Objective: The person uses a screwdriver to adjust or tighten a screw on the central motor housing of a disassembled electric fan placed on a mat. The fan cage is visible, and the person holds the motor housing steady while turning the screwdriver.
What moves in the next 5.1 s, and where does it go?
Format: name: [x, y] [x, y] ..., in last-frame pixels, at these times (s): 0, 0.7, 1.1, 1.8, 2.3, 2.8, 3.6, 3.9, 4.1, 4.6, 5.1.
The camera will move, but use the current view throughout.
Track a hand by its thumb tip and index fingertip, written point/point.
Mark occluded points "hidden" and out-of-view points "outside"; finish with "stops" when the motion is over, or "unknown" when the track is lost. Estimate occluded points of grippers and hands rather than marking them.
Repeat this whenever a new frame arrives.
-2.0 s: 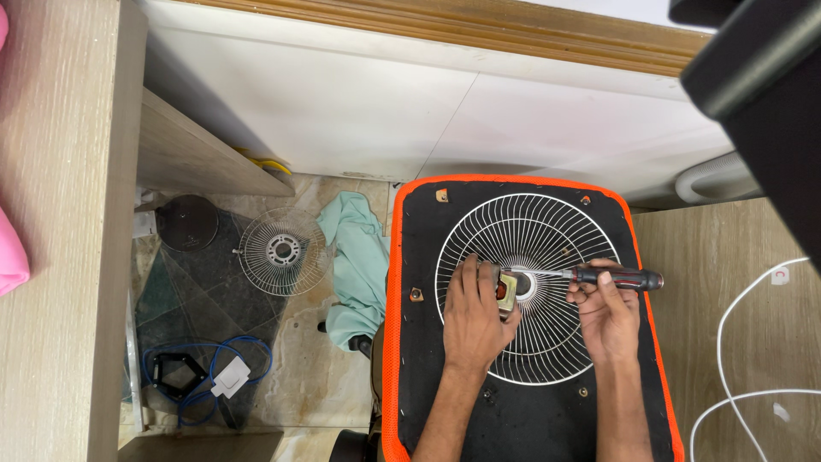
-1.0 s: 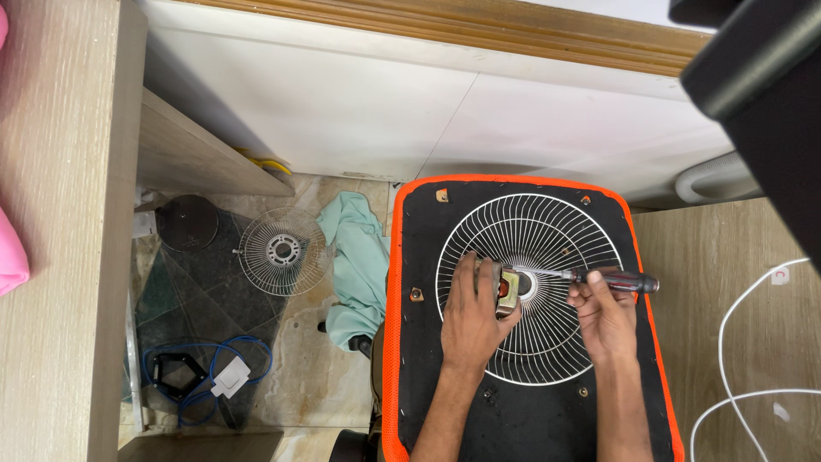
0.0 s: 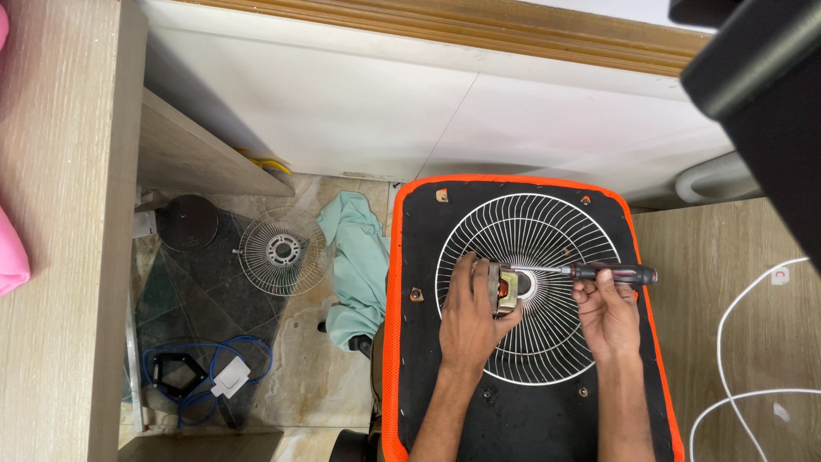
left hand: [521, 300]/[483, 263] [524, 300]/[483, 262] [519, 295]/[476, 260] [490, 275]/[482, 265] [484, 269]/[485, 266] [484, 267]/[488, 266] [501, 275]/[487, 265] stops
right hand: [603, 268]/[595, 264] [603, 275]/[593, 259] [593, 271]/[590, 260] [603, 272]/[595, 258] [599, 273]/[596, 256] [599, 269]/[593, 263] [604, 270]/[594, 256] [590, 276]/[592, 260] [605, 273]/[598, 263] [611, 271]/[601, 259] [618, 273]/[608, 265]

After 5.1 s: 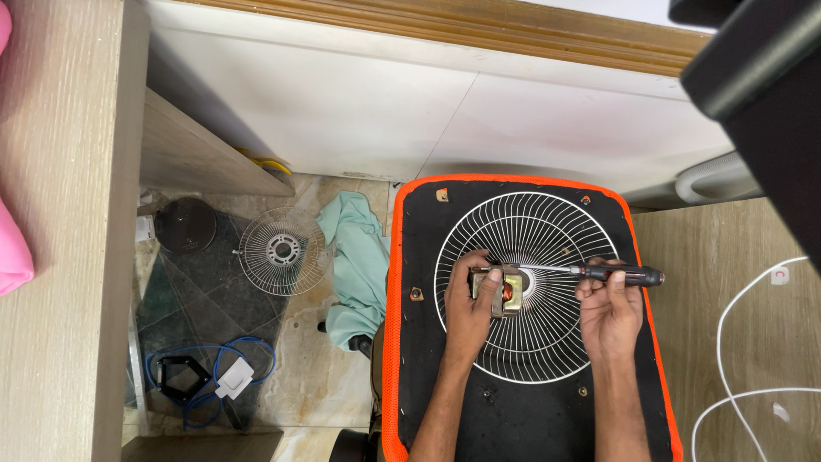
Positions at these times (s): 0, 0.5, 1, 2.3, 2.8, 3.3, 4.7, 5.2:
black and red screwdriver: [603, 272] [618, 282] [595, 274] [583, 274] [582, 270] stops
left hand: [497, 271]/[490, 263] [482, 269]/[479, 264] [485, 271]/[482, 265] [493, 271]/[485, 263] [493, 273]/[484, 265] [512, 286]/[477, 258] [497, 275]/[479, 260] [495, 275]/[479, 259]
right hand: [618, 272]/[608, 264] [641, 276]/[622, 275] [606, 269]/[597, 265] [576, 272]/[575, 261] stops

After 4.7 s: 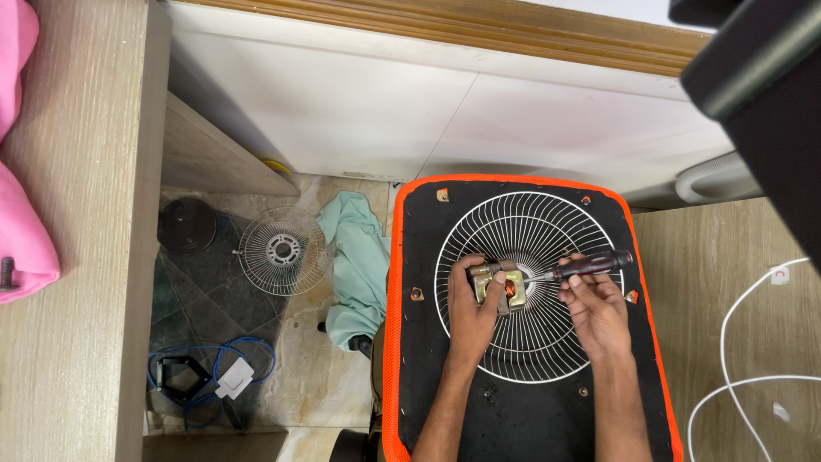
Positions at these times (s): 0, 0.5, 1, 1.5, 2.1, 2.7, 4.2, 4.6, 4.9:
black and red screwdriver: [581, 267] [583, 267] [587, 270] [587, 274] [602, 275] [614, 279] [594, 267] stops
left hand: [501, 275]/[482, 260] [499, 275]/[482, 259] [495, 275]/[483, 258] [495, 272]/[484, 259] [509, 283]/[483, 255] [480, 272]/[488, 255] [487, 270]/[486, 262] stops
right hand: [576, 278]/[576, 262] [576, 277]/[575, 261] [577, 272]/[575, 257] [577, 272]/[576, 263] [612, 268]/[595, 267] [649, 278]/[616, 270] [604, 271]/[598, 257] stops

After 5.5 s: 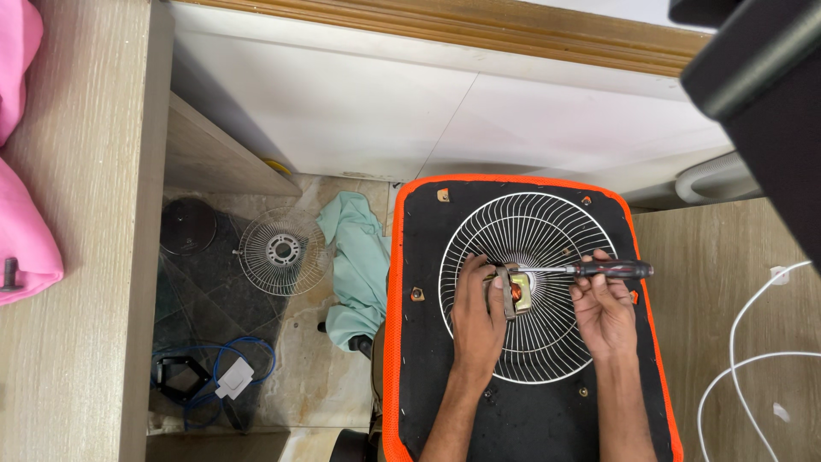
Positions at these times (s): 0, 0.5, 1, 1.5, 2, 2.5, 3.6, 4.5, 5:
black and red screwdriver: [593, 268] [591, 269] [598, 248] [567, 247] [563, 239] [562, 249] [572, 244] [596, 256] [588, 249]
metal fan motor: [509, 291] [509, 292] [501, 270] [481, 273] [475, 266] [478, 279] [492, 273] [487, 268] [483, 266]
large white wire fan grille: [531, 286] [531, 286] [526, 278] [502, 279] [497, 255] [501, 261] [512, 262] stops
black mat with orange edge: [527, 331] [527, 331] [527, 331] [510, 332] [507, 311] [510, 313] [519, 314] stops
left hand: [496, 279]/[492, 268] [505, 282]/[488, 264] [518, 267]/[487, 243] [491, 270]/[461, 248] [484, 257]/[455, 241] [487, 265]/[455, 252] [488, 259]/[473, 248] [476, 249]/[470, 245] [469, 247]/[466, 243]
right hand: [601, 274]/[596, 255] [604, 273]/[597, 254] [605, 251]/[600, 236] [577, 249]/[570, 236] [572, 241]/[564, 230] [578, 246]/[567, 238] [583, 255]/[585, 231] [622, 251]/[600, 246] [607, 247]/[593, 242]

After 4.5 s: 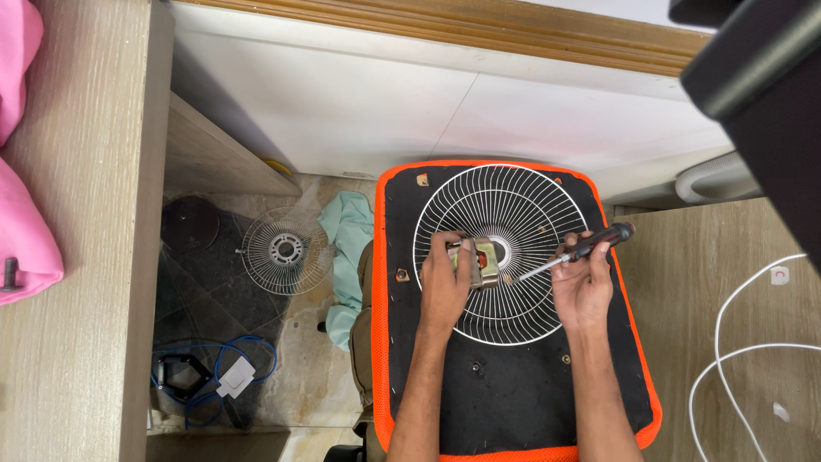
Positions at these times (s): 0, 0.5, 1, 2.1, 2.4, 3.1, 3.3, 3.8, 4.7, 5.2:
black and red screwdriver: [582, 249] [575, 243] [567, 242] [563, 245] [558, 238] [564, 243] [577, 246] [570, 253] [583, 263] [605, 267]
metal fan motor: [475, 262] [471, 259] [472, 259] [483, 263] [481, 262] [481, 266] [488, 271] [479, 271] [495, 277] [514, 293]
large white wire fan grille: [502, 254] [502, 254] [502, 254] [503, 254] [499, 253] [499, 257] [507, 262] [498, 258] [510, 265] [528, 284]
black mat with orange edge: [508, 304] [508, 304] [508, 304] [508, 304] [508, 304] [508, 321] [516, 327] [502, 312] [514, 320] [532, 343]
left hand: [463, 243]/[459, 239] [456, 241]/[454, 238] [459, 242]/[456, 238] [472, 249]/[462, 238] [470, 246]/[460, 236] [469, 243]/[460, 240] [473, 249]/[462, 247] [469, 253]/[456, 246] [487, 262]/[474, 254] [503, 269]/[488, 268]
right hand: [608, 244]/[587, 239] [594, 240]/[580, 235] [578, 238]/[567, 237] [561, 242]/[559, 231] [557, 243]/[555, 231] [561, 238]/[554, 233] [572, 241]/[570, 240] [559, 247]/[555, 233] [579, 260]/[572, 243] [604, 270]/[592, 259]

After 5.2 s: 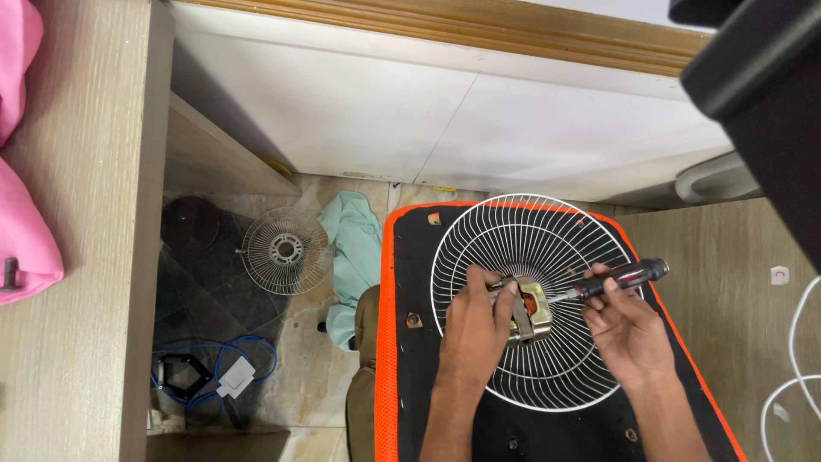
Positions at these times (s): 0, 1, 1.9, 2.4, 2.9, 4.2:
black and red screwdriver: [612, 281] [611, 278] [608, 271] [592, 283] [596, 286] [571, 268]
metal fan motor: [521, 309] [514, 313] [515, 293] [501, 294] [505, 297] [491, 288]
large white wire fan grille: [535, 300] [529, 308] [533, 285] [518, 285] [520, 285] [507, 281]
black mat with orange edge: [539, 359] [538, 367] [534, 341] [515, 333] [514, 331] [503, 329]
left hand: [509, 285]/[494, 283] [498, 287]/[483, 287] [506, 273]/[492, 270] [492, 281]/[480, 264] [495, 287]/[482, 278] [482, 281]/[471, 265]
right hand: [611, 284]/[598, 272] [607, 275]/[592, 269] [609, 267]/[593, 264] [594, 277]/[583, 270] [594, 285]/[586, 273] [565, 280]/[563, 261]

